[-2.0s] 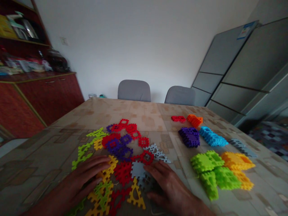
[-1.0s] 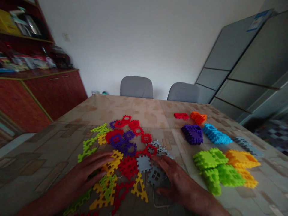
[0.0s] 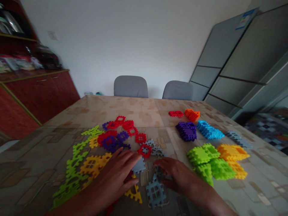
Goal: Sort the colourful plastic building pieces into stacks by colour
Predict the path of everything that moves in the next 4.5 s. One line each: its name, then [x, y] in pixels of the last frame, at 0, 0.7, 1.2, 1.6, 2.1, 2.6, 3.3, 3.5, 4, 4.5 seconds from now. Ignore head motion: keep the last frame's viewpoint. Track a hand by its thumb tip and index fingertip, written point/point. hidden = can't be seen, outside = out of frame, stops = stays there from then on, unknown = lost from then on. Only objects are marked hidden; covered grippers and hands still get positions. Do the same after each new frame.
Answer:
grey solid square piece: [139, 165] [137, 167] [135, 165] [138, 166] [144, 187] [133, 175] [135, 161] stops
grey triangle piece: [158, 171] [154, 167] stops
grey triangle piece: [158, 151] [158, 151] [158, 151] [158, 151] [158, 151] [156, 150] [158, 151] [160, 155] [161, 161] [159, 163]
left hand: [134, 176]/[143, 158] [130, 172]/[141, 154] [128, 170]/[141, 155] [130, 172]/[141, 153] [137, 201]/[151, 178] [126, 184]/[138, 166] [136, 187]/[150, 183] [143, 211]/[156, 207] [136, 186]/[149, 183] [135, 189]/[150, 183]
right hand: [163, 181]/[152, 169] [154, 186]/[157, 178] [161, 208]/[144, 188] [163, 167]/[157, 163] [162, 166]/[157, 167] [167, 156]/[161, 157] [163, 158]/[159, 152] [164, 158]/[163, 158] [165, 166]/[162, 165] [160, 169]/[157, 166]

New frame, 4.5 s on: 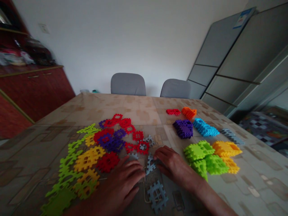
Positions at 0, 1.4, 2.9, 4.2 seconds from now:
grey triangle piece: [151, 165] [151, 165] [151, 165] [160, 168]
grey triangle piece: [156, 160] [156, 161] [165, 142] [163, 149]
left hand: [132, 185]/[147, 179] [139, 192]/[155, 192] [154, 172]/[155, 157] [154, 167]/[158, 169]
right hand: [157, 166]/[154, 163] [157, 170]/[154, 158] [172, 146]/[166, 138] [169, 149]/[162, 140]

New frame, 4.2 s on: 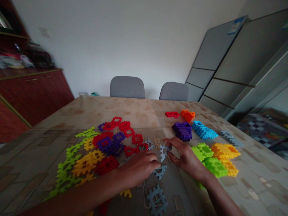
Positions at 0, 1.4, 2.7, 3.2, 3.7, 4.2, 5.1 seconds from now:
grey triangle piece: [159, 172] [156, 166] stops
grey triangle piece: [163, 152] [155, 162] [156, 165] [156, 165] [156, 165] [156, 165] hidden
grey triangle piece: [149, 144] [149, 144] [149, 144] [149, 144] [155, 150] [159, 144] [156, 163]
grey triangle piece: [143, 149] [143, 149] [143, 149] [143, 149] [143, 149] [143, 149] [139, 154]
red square frame piece: [143, 148] [143, 148] [134, 150] [138, 139] [131, 139] stops
left hand: [154, 170]/[158, 172] [151, 190]/[156, 182] [132, 155]/[140, 152] [135, 152]/[142, 150] [135, 156]/[141, 154] [128, 158]/[141, 152] [129, 158]/[141, 152]
right hand: [169, 152]/[162, 143] [161, 169]/[154, 154] [159, 160]/[154, 158] [155, 149]/[150, 148] [159, 149]/[152, 149] [162, 151]/[161, 147] [157, 175]/[159, 167]

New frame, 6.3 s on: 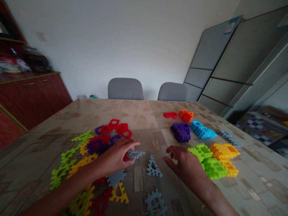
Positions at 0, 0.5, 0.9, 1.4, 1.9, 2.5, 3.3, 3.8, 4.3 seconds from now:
grey triangle piece: [135, 155] [153, 162] [154, 165] [154, 166] [152, 166] [152, 165] [153, 166] [152, 165] [150, 164]
left hand: [130, 159]/[140, 145] [150, 170]/[163, 161] [138, 172]/[147, 163] [139, 186]/[151, 173] [139, 186]/[150, 174] [135, 173]/[145, 165] [112, 167]/[127, 156] [109, 179]/[128, 172] [109, 181]/[126, 169]
right hand: [167, 158]/[166, 155] [170, 154]/[170, 156] [162, 168]/[163, 166] [162, 161]/[162, 163] [159, 168]/[159, 167] [158, 169]/[156, 169] [158, 177]/[155, 165] [156, 177]/[150, 157] [155, 177]/[149, 162]

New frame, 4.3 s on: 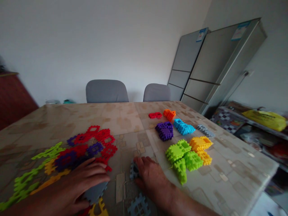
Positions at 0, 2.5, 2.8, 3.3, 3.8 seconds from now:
grey solid square piece: [95, 191] [126, 172] [125, 169] [124, 169] [123, 175]
grey square window piece: [139, 208] [139, 208] [139, 208] [138, 205] [137, 202]
grey triangle piece: [135, 172] [217, 139] stops
grey triangle piece: [135, 169] [216, 138] stops
left hand: [87, 199]/[107, 180] [118, 180]/[134, 167] [120, 177]/[131, 162] [120, 176]/[129, 162] [119, 181]/[128, 164]
right hand: [140, 181]/[134, 166] [220, 128]/[219, 127] [172, 170]/[168, 163] [130, 211]/[135, 200] [140, 210]/[137, 197]

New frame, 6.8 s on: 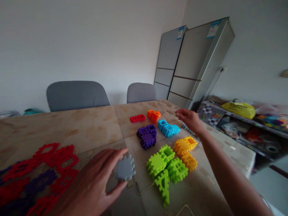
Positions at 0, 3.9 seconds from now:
right hand: [175, 115]/[174, 116] outside

